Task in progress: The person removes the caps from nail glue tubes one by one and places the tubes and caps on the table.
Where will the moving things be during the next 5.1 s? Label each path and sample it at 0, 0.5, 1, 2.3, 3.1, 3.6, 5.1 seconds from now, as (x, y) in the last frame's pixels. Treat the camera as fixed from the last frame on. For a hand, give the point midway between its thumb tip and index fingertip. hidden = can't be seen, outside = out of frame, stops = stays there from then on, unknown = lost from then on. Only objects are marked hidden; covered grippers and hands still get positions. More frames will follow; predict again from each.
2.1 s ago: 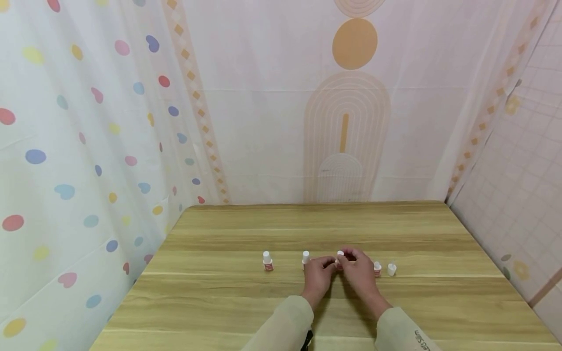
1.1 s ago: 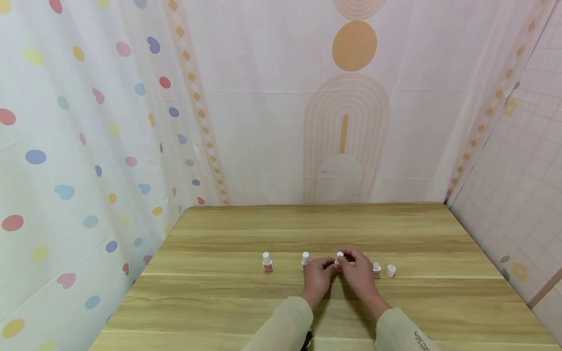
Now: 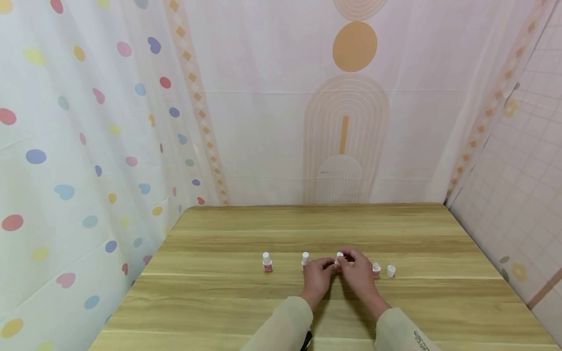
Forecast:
white nail glue cap with brush: (340, 256) (340, 256) (340, 255) (343, 250) (348, 249) (350, 248) (350, 243)
right hand: (325, 253) (324, 253) (324, 253) (327, 247) (332, 246) (334, 246) (337, 239)

